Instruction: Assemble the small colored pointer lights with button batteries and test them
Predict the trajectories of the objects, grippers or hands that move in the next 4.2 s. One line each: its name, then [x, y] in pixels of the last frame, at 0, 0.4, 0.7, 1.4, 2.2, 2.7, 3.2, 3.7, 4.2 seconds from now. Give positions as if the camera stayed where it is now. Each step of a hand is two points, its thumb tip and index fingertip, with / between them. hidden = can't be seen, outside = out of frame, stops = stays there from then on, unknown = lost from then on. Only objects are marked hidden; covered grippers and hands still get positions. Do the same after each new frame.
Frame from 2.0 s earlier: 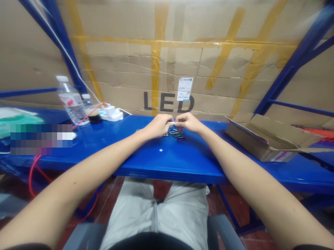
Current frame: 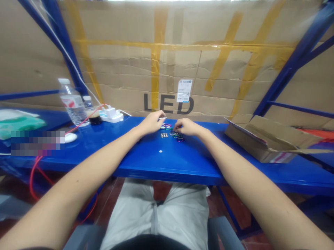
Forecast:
small carabiner clip: [174, 133] [174, 133] [175, 133] [173, 128] [172, 122] [172, 121] [172, 120] [172, 120] hidden

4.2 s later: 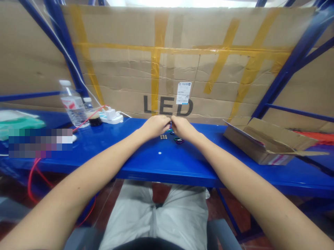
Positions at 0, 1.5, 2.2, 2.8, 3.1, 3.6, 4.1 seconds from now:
silver pointer light: hidden [166, 119] [168, 120] [168, 124] [164, 127] stops
small carabiner clip: hidden [175, 121] [174, 126] [176, 132] [173, 135] stops
left hand: [168, 125]/[167, 126] [165, 120]/[166, 117] [168, 122]/[172, 120] [157, 98]/[173, 108] [152, 98]/[170, 109] stops
right hand: [174, 124]/[171, 125] [176, 120]/[176, 121] [170, 124]/[172, 128] [169, 128]/[167, 128] [166, 131]/[164, 133] stops

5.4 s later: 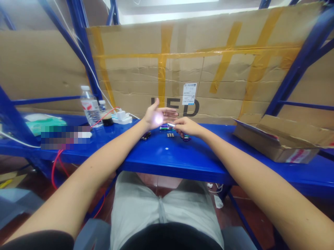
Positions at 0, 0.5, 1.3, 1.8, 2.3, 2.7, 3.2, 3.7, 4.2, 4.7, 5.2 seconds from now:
silver pointer light: [172, 126] [172, 124] [172, 125] [173, 125] [173, 122] [174, 122] [174, 123] [174, 124] [167, 128] stops
left hand: [158, 97]/[177, 109] [159, 98]/[178, 109] [161, 98]/[179, 111] [161, 99]/[179, 111] [162, 99]/[179, 112] [163, 99]/[179, 112] [163, 99]/[178, 113] [172, 125]/[172, 125] [162, 129]/[162, 129] stops
right hand: [171, 127]/[172, 132] [174, 127]/[171, 130] [173, 127]/[172, 131] [174, 127]/[172, 130] [174, 124]/[171, 126] [174, 124]/[171, 127] [175, 124]/[173, 128] [175, 126]/[176, 123] [173, 131]/[171, 128] [183, 125]/[178, 126] [179, 133]/[180, 134]

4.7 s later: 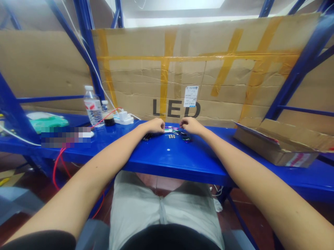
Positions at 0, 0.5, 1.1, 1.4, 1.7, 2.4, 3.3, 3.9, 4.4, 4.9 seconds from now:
black pointer light: hidden hidden hidden [149, 136] [149, 136] [150, 135] [161, 138] [169, 131] [179, 124] [180, 124]
left hand: [163, 132]/[163, 132] [163, 132]/[163, 132] [164, 132]/[164, 131] [158, 130]/[159, 126] [149, 135]/[154, 132] [151, 136]/[155, 132] [158, 135]/[163, 134] [165, 134]/[169, 133] [171, 126]/[174, 124] [167, 133]/[175, 136]
right hand: [184, 127]/[179, 128] [180, 134]/[182, 135] [182, 133]/[181, 133] [182, 129]/[182, 131] stops

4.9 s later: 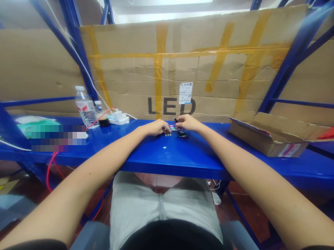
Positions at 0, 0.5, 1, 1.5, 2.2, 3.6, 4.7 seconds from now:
left hand: [163, 131]/[171, 134] [163, 131]/[169, 133] [162, 131]/[163, 132] [161, 133]/[160, 132] [173, 124]/[173, 123] [174, 122]/[176, 122] [174, 121]/[174, 120]
right hand: [176, 125]/[179, 127] [176, 126]/[178, 127] [176, 127]/[176, 127] [174, 130]/[176, 128] [174, 128]/[172, 126] [176, 121]/[174, 122] [177, 118]/[178, 115]

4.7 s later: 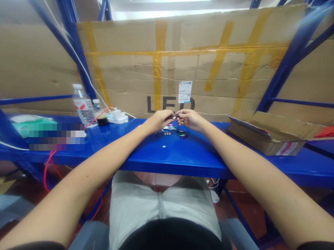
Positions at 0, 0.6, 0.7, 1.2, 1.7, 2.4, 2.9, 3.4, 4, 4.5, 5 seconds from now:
left hand: [173, 120]/[173, 119] [174, 119]/[174, 118] [174, 119]/[174, 118] [175, 119]/[175, 119] [176, 121]/[176, 120] [176, 124]/[177, 121] [175, 125]/[177, 119] [174, 127]/[173, 119] [175, 127]/[168, 124] [175, 125]/[171, 121] [176, 125]/[172, 120]
right hand: [177, 117]/[177, 114] [179, 118]/[179, 115] [179, 118]/[179, 115] [176, 111]/[181, 115] [175, 108]/[182, 113] [174, 110]/[183, 116] [172, 112]/[181, 117] [171, 116]/[180, 120] [171, 114]/[180, 118] [173, 111]/[182, 116] [175, 114]/[181, 117]

